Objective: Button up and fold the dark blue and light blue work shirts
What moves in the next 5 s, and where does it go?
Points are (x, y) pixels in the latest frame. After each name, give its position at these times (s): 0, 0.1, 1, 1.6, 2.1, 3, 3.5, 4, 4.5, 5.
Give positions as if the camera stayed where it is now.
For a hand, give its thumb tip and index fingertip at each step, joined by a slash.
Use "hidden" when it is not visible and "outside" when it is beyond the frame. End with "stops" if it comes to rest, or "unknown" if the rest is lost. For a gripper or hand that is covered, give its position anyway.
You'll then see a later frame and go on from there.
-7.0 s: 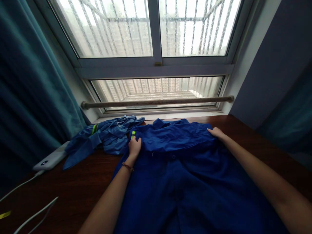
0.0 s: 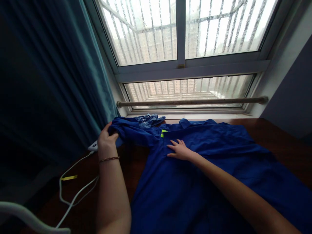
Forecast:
dark blue work shirt: (202, 175) (202, 175) (204, 175) (208, 176) stops
left hand: (113, 122)/(115, 119) (115, 120)/(116, 116) (158, 154)/(159, 145) (159, 149)/(159, 148) (172, 137)/(169, 137) (179, 143)/(173, 136) (179, 142)/(173, 136) (175, 139)/(169, 134) stops
right hand: (170, 152)/(168, 142) (166, 155)/(166, 144) (204, 151)/(196, 136) (226, 132)/(234, 129) (230, 132)/(244, 131) (231, 134)/(242, 133) (238, 134)/(244, 134) (248, 126)/(247, 127) (232, 129)/(234, 134) (248, 138)/(250, 140)

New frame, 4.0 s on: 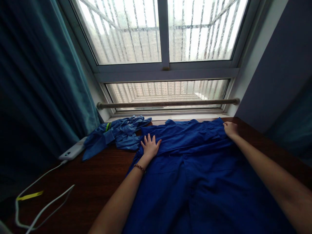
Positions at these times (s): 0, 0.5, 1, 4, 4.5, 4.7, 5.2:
dark blue work shirt: (193, 174) (192, 175) (192, 173) hidden hidden hidden (213, 171)
right hand: (224, 124)/(223, 125) (211, 127)/(213, 132) (224, 134)/(227, 136) unknown

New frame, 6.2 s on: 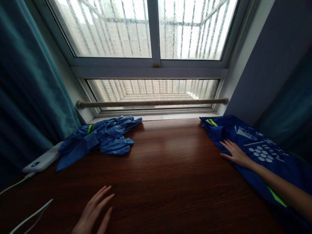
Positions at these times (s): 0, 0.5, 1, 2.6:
dark blue work shirt: (253, 153) (238, 139) (235, 139) (235, 139)
light blue work shirt: (100, 136) (100, 136) (100, 136) (179, 162)
left hand: (109, 211)/(113, 195) (110, 212)/(116, 198) (118, 170)/(121, 159) (133, 157)/(135, 150)
right hand: (222, 155)/(220, 142) (223, 150)/(220, 140) (223, 152)/(219, 144) (234, 167)/(232, 150)

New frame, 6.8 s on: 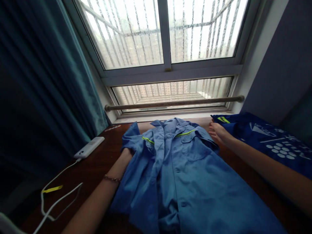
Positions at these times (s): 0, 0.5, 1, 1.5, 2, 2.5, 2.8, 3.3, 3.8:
light blue work shirt: hidden (181, 171) (181, 174) (181, 178) (181, 172) (179, 174) (177, 175) stops
right hand: (209, 125)/(206, 126) (214, 224)/(200, 213) (233, 202)/(227, 205) (180, 139)/(177, 138) (175, 139)/(175, 137) (181, 131)/(180, 133) (178, 132)/(177, 134) (175, 132)/(174, 139) (174, 134)/(171, 139)

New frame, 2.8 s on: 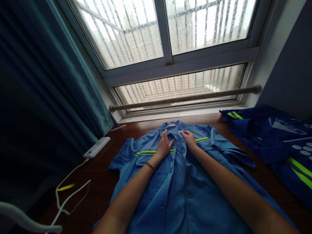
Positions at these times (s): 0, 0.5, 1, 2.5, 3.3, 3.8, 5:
left hand: (174, 140)/(169, 132) (178, 149)/(176, 145) (174, 142)/(174, 143) (171, 139)/(173, 145) (173, 148)/(174, 146) (174, 141)/(175, 141) (172, 140)/(171, 140)
right hand: (181, 132)/(181, 134) (178, 132)/(177, 139) (177, 135)/(174, 140) (178, 146)/(174, 147) (179, 142)/(175, 141) (177, 140)/(173, 140) (173, 142)/(173, 140)

